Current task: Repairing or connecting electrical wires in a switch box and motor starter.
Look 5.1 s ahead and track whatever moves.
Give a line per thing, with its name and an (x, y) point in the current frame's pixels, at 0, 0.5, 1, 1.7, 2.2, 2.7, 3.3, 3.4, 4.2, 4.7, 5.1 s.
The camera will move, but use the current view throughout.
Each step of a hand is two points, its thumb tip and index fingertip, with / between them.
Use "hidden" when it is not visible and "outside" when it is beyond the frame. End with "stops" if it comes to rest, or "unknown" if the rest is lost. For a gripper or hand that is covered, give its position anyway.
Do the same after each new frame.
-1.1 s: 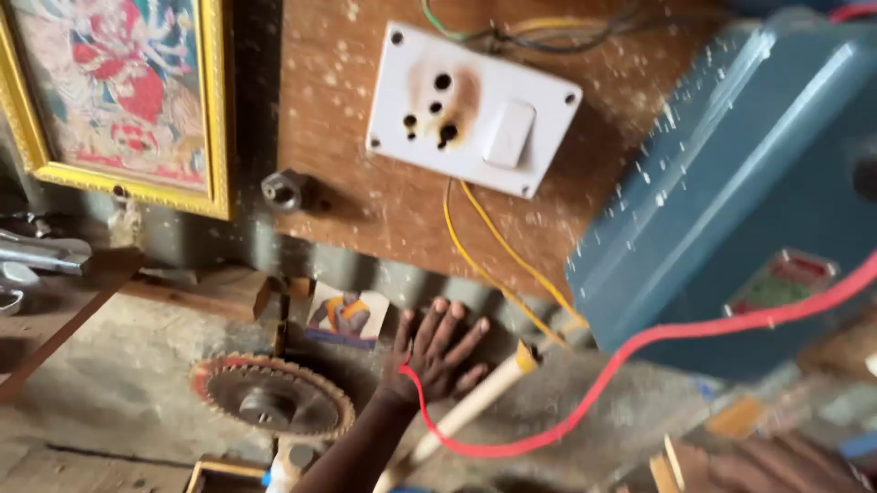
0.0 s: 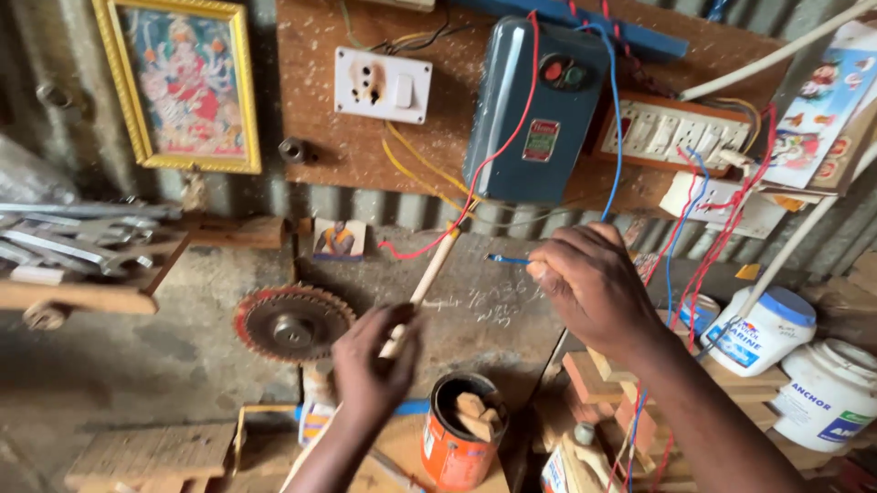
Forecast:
blue electrical wire: (619, 144) (629, 156) (623, 158) (627, 161) (622, 159) (657, 153) (645, 157) (644, 158) (649, 156) (631, 142) (636, 149)
left hand: (413, 324)/(409, 304) (510, 286)/(507, 271) (508, 286)/(516, 290) (512, 287)/(520, 276) (508, 285)/(515, 284) (483, 283)/(486, 274) (536, 278)/(537, 271) (536, 277)/(536, 273) (533, 275)/(529, 278) (532, 268)/(532, 269) (512, 265)/(517, 265)
right hand: (532, 273)/(540, 267) (554, 285)/(565, 281) (555, 279)/(561, 278) (549, 286)/(550, 278) (541, 284)/(546, 277) (589, 270)/(591, 270) (573, 272)/(576, 269) (571, 273)/(574, 270) (542, 273)/(538, 257) (543, 272)/(555, 266) (540, 273)/(547, 258)

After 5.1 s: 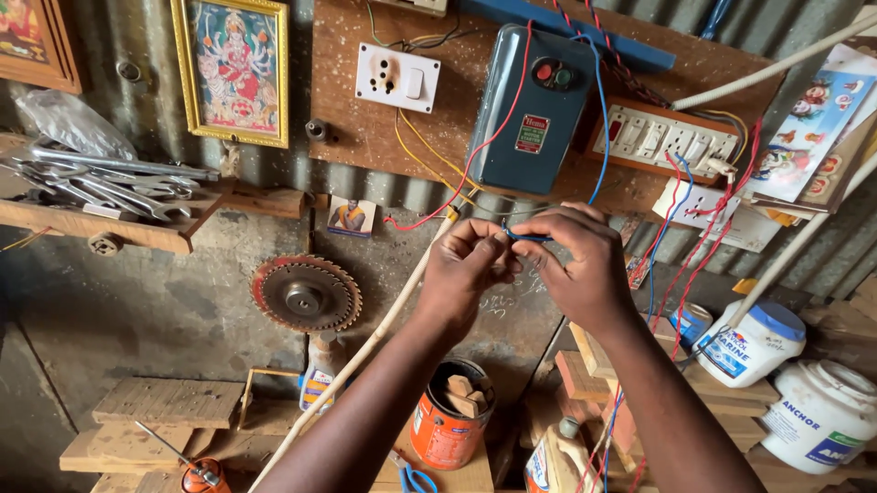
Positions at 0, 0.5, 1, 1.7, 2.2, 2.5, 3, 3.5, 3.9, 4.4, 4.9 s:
blue electrical wire: (606, 137) (607, 146) (596, 141) (595, 138) (582, 138) (589, 139) (589, 137) (586, 132) (596, 126) (606, 128) (598, 127)
left hand: (497, 235)/(502, 236) (500, 254)/(490, 247) (483, 225)/(490, 267) (496, 239)/(493, 254) (488, 248)/(491, 231) (496, 250)/(486, 238) (498, 232)/(494, 218) (492, 226)/(477, 223) (493, 222)/(489, 205) (508, 220)/(502, 209) (513, 217)/(494, 215)
right hand: (517, 239)/(523, 226) (520, 250)/(524, 243) (513, 244)/(518, 237) (510, 236)/(521, 236) (513, 235)/(528, 243) (509, 240)/(524, 240) (515, 230)/(525, 225) (511, 229)/(522, 222) (516, 214)/(523, 212) (524, 214)/(533, 214) (524, 221)/(531, 219)

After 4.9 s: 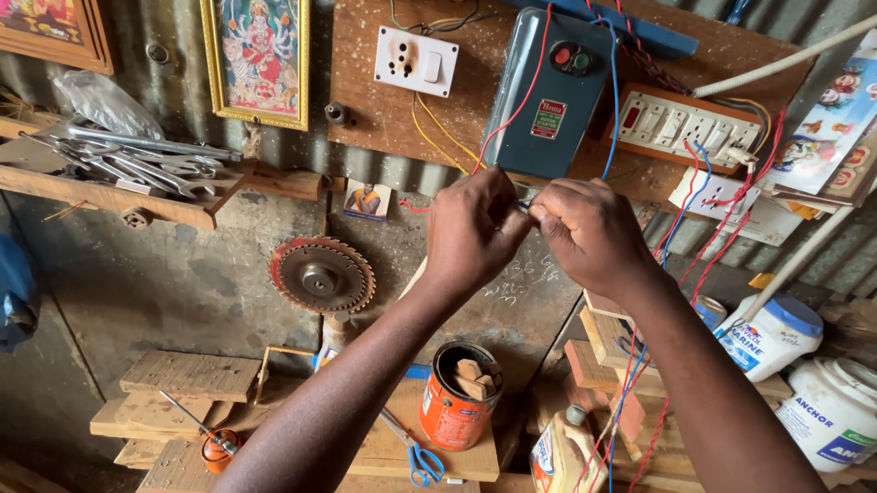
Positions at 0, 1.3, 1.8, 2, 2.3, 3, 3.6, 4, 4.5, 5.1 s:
blue electrical wire: (615, 118) hidden (576, 143) (582, 136) (581, 161) (592, 167) (595, 168) (598, 165) (593, 168) (584, 170)
blue-handled scissors: (411, 445) (414, 447) (481, 445) (508, 445) (568, 444) (625, 293) (617, 295) (614, 293) (612, 294) (609, 304)
right hand: (535, 214)/(543, 212) (418, 459)/(427, 447) unknown

